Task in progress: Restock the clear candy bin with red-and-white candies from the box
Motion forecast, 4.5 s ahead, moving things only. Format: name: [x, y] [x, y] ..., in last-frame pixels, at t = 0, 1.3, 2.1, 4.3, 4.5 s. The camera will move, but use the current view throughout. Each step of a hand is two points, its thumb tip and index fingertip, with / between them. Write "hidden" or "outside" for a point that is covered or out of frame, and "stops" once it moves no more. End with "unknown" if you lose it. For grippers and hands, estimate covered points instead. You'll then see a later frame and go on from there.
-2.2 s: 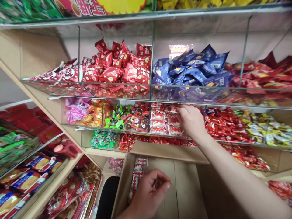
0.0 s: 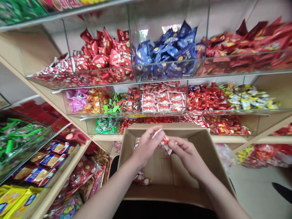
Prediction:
red-and-white wrapped candy: [164, 142] [169, 147] hidden hidden hidden
left hand: [164, 134]/[166, 131] [172, 147]/[171, 144] unknown
right hand: [168, 143]/[162, 140] [171, 158]/[167, 153] [166, 84]/[164, 85] unknown

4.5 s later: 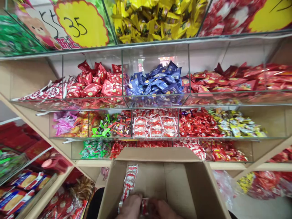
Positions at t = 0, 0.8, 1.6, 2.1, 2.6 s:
red-and-white wrapped candy: [145, 207] [152, 205] [157, 181] [153, 179] [164, 167]
right hand: outside/[146, 211] [157, 211]/[156, 207] [163, 181]/[164, 188] [154, 193]/[153, 179] [168, 177]/[164, 170]

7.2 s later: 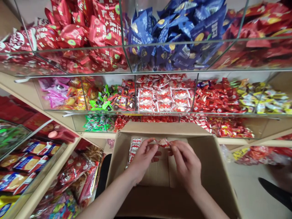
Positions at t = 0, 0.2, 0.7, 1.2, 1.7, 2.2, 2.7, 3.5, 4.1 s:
red-and-white wrapped candy: [163, 144] [156, 147] [161, 149] [154, 152] [184, 88] hidden hidden hidden hidden
left hand: [158, 144]/[156, 139] [153, 142]/[154, 135] [162, 154]/[155, 134] [152, 147]/[150, 139] [152, 156]/[153, 154] [156, 167]/[155, 165] [153, 145]/[158, 144] [155, 101]/[156, 104] [159, 103]/[159, 102]
right hand: [172, 149]/[167, 147] [165, 163]/[158, 159] [167, 141]/[166, 144] [161, 161]/[156, 148] [189, 97]/[189, 89] [182, 85]/[180, 86] [168, 92]/[168, 88] [174, 88]/[172, 89] [170, 88]/[168, 87]

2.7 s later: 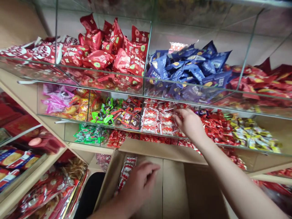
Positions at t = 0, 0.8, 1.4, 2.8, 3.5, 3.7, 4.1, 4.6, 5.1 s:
red-and-white wrapped candy: hidden hidden hidden [144, 199] [172, 180] [175, 180] [173, 178] [168, 176] [163, 180]
left hand: [156, 172]/[161, 171] [161, 123]/[161, 125] [165, 126]/[164, 124] [146, 182]/[151, 178] [170, 176]/[168, 176] [170, 175]/[168, 178] [169, 172]/[166, 164] [169, 174]/[166, 165] [161, 170]/[160, 168]
right hand: [174, 116]/[174, 112] [180, 114]/[178, 114] [176, 113]/[174, 111] [144, 201]/[139, 191] [179, 174]/[173, 173] [183, 173]/[179, 172] [177, 192]/[177, 187] [177, 181]/[175, 179] [171, 192]/[171, 176]

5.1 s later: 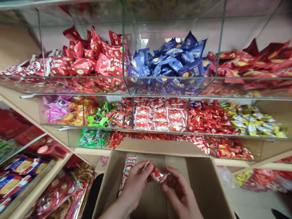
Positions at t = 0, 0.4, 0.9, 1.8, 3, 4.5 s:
red-and-white wrapped candy: [157, 175] [152, 158] [169, 108] hidden hidden hidden
left hand: [154, 165]/[155, 164] [141, 160]/[149, 163] [153, 190]/[153, 192] [155, 208]/[158, 202] [144, 215]/[147, 193] [146, 217]/[148, 212]
right hand: [165, 186]/[165, 170] [163, 173]/[157, 164] [167, 105]/[167, 103] [172, 107]/[171, 103] [171, 102]/[169, 99] [150, 101]/[150, 101]

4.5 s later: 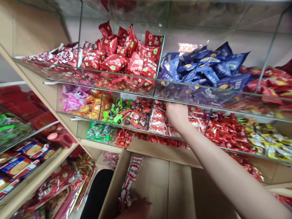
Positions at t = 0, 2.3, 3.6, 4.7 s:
red-and-white wrapped candy: hidden [154, 196] [164, 185] [172, 158]
left hand: outside/[151, 215] [156, 197]/[152, 192] [168, 194]/[164, 178] [170, 161]/[168, 150]
right hand: [170, 105]/[168, 104] [154, 193]/[153, 195] [166, 186]/[164, 184] [183, 166]/[185, 160]

